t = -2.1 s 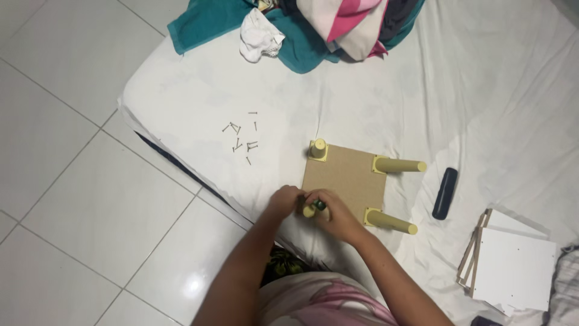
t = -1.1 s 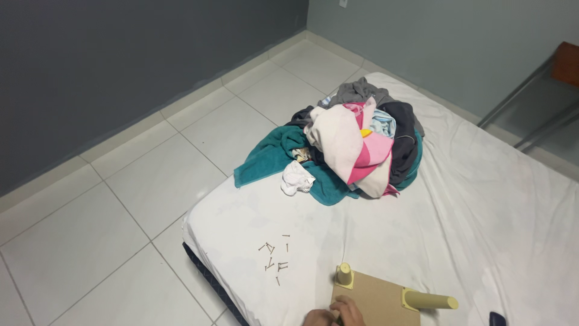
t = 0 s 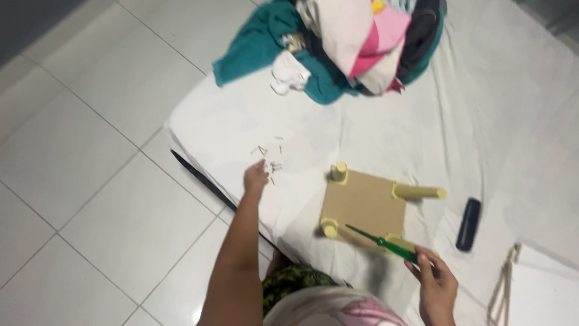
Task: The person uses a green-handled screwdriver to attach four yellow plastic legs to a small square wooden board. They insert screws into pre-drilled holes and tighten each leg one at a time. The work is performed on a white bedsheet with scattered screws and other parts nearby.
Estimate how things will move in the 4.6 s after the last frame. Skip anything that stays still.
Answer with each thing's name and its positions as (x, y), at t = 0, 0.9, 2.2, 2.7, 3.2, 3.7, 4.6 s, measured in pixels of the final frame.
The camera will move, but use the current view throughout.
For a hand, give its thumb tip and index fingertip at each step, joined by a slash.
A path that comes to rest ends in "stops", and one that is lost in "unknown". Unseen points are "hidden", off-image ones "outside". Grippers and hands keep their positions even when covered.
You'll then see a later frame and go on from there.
green-handled screwdriver: (389, 245) (341, 262) (338, 264) (330, 256) (323, 246) (326, 238) (326, 234)
left hand: (264, 164)/(267, 158) (313, 259)/(316, 241) (319, 274)/(321, 244) (321, 264)/(319, 246) (324, 253)/(325, 237) (329, 236)/(321, 234) (322, 231)/(315, 227)
right hand: (423, 257)/(418, 250) (350, 279)/(346, 270) (347, 282)/(342, 275) (331, 266)/(329, 253) (330, 262)/(323, 256) (323, 252)/(329, 239) (326, 252)/(330, 237)

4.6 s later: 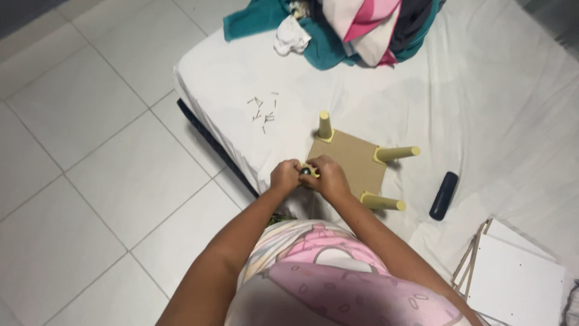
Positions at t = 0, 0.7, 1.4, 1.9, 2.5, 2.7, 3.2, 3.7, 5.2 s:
green-handled screwdriver: (308, 171) (304, 177) (304, 173) (311, 173) (312, 174) (311, 175) (309, 171) (309, 174) (319, 184)
yellow plastic leg: (309, 170) (309, 170) (309, 170) (309, 170) (309, 170) hidden hidden hidden (301, 184)
left hand: (306, 175)/(299, 172) (308, 183)/(304, 175) (313, 180)/(311, 168) (312, 177)/(305, 168) (311, 178)/(306, 172) (313, 183)/(309, 168) (312, 177)/(309, 166) (314, 182)/(310, 174) (299, 192)/(305, 179)
right hand: (303, 177)/(309, 164) (317, 178)/(307, 182) (312, 181)/(309, 184) (306, 179)/(311, 171) (306, 180)/(312, 170) (311, 181)/(309, 172) (306, 183)/(310, 171) (312, 179)/(310, 172) (328, 189)/(332, 184)

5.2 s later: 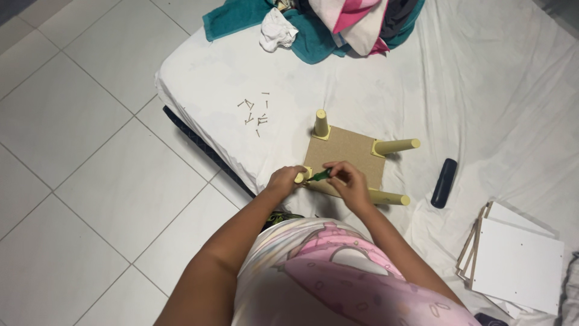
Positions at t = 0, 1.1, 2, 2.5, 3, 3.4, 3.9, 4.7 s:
green-handled screwdriver: (319, 176) hidden hidden (285, 148) (285, 133) (344, 165) (375, 224) (413, 228)
yellow plastic leg: (301, 177) (282, 143) (247, 103) (218, 137) (220, 132) (272, 76) (295, 72) (298, 103)
small metal screw: hidden hidden hidden (272, 113) (281, 103) stops
left hand: (300, 185)/(304, 171) (288, 161)/(289, 138) (256, 118)/(246, 96) (227, 134)/(218, 122) (221, 133)/(216, 125) (272, 84)/(271, 70) (292, 93)/(292, 64) (318, 137)/(318, 128)
right hand: (329, 180)/(333, 175) (300, 155)/(301, 150) (259, 141)/(264, 133) (270, 114)/(275, 111) (274, 98)/(275, 98) (338, 167)/(342, 151) (404, 207)/(410, 206) (416, 177)/(412, 187)

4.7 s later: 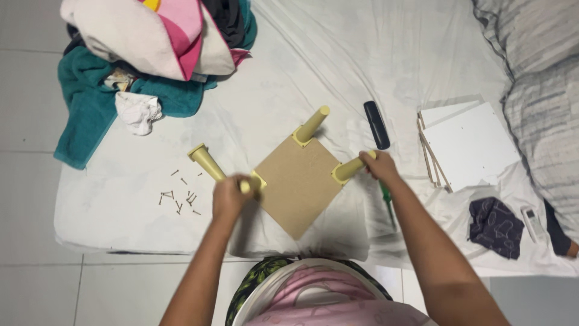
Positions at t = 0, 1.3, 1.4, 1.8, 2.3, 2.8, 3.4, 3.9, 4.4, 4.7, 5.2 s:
green-handled screwdriver: (387, 199) hidden hidden (356, 239) (324, 242) (313, 204) (292, 215) (290, 216) (291, 211) (293, 207) (276, 218)
square wooden board with yellow legs: (299, 184) (310, 193) stops
left hand: (253, 190)/(247, 180) (286, 279)/(272, 269) (298, 270)/(285, 255) (316, 254)/(310, 248) (228, 291)/(219, 285) (222, 308)/(214, 312) (267, 226)/(273, 207) (273, 223)/(277, 203) (251, 325)/(266, 324) outside outside/(247, 324)
right hand: (361, 153)/(363, 161) (348, 162)/(346, 162) (344, 181)/(340, 182) (311, 231)/(311, 236) (285, 243)/(271, 233) (316, 203)/(305, 185) (296, 210)/(295, 201) (293, 210)/(292, 201) (296, 203)/(295, 196) (297, 196)/(298, 190) (277, 217)/(275, 205)

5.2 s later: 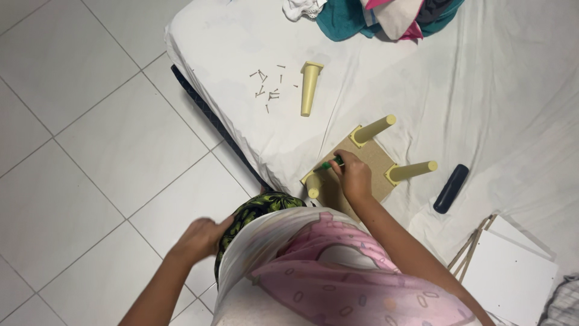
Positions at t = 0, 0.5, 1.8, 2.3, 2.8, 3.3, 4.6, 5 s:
green-handled screwdriver: (328, 164) (324, 166) (320, 168) (331, 166) (322, 168) (336, 159) (328, 154) (327, 148)
left hand: (219, 244)/(234, 217) (293, 167)/(299, 149) (320, 176)/(326, 166) (332, 170)/(328, 163) (326, 179)/(334, 156) (331, 162)/(326, 157) (332, 162)/(329, 150) (331, 155)/(328, 146)
right hand: (330, 163)/(337, 154) (328, 164)/(330, 154) (319, 173)/(320, 165) (322, 172)/(330, 156) (332, 173)/(328, 165) (326, 163)/(337, 159) (335, 161)/(327, 152) (330, 157)/(335, 153)

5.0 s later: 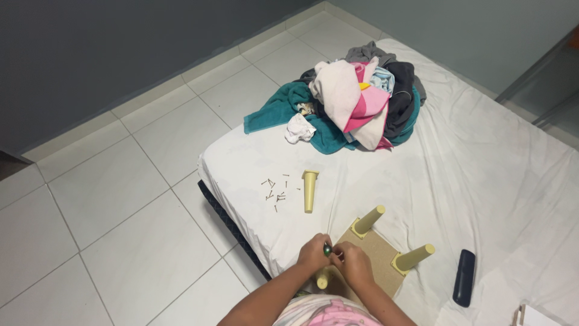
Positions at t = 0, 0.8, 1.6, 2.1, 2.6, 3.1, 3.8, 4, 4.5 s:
green-handled screwdriver: (327, 249) (325, 256) (335, 256) (329, 252) (335, 252) (333, 263) (326, 269) (332, 269) (334, 272)
left hand: (333, 257)/(328, 248) (329, 265)/(329, 254) (338, 257)/(332, 254) (328, 248)/(324, 241) (344, 268)/(325, 247) (340, 272)/(336, 263) (330, 282)/(327, 269) (329, 273)/(325, 267) (334, 279)/(329, 265)
right hand: (331, 257)/(334, 253) (333, 263)/(325, 251) (337, 255)/(339, 246) (334, 247)/(339, 244) (338, 254)/(336, 242) (331, 267)/(330, 250) (329, 279)/(322, 266) (327, 272)/(334, 263) (331, 279)/(325, 266)

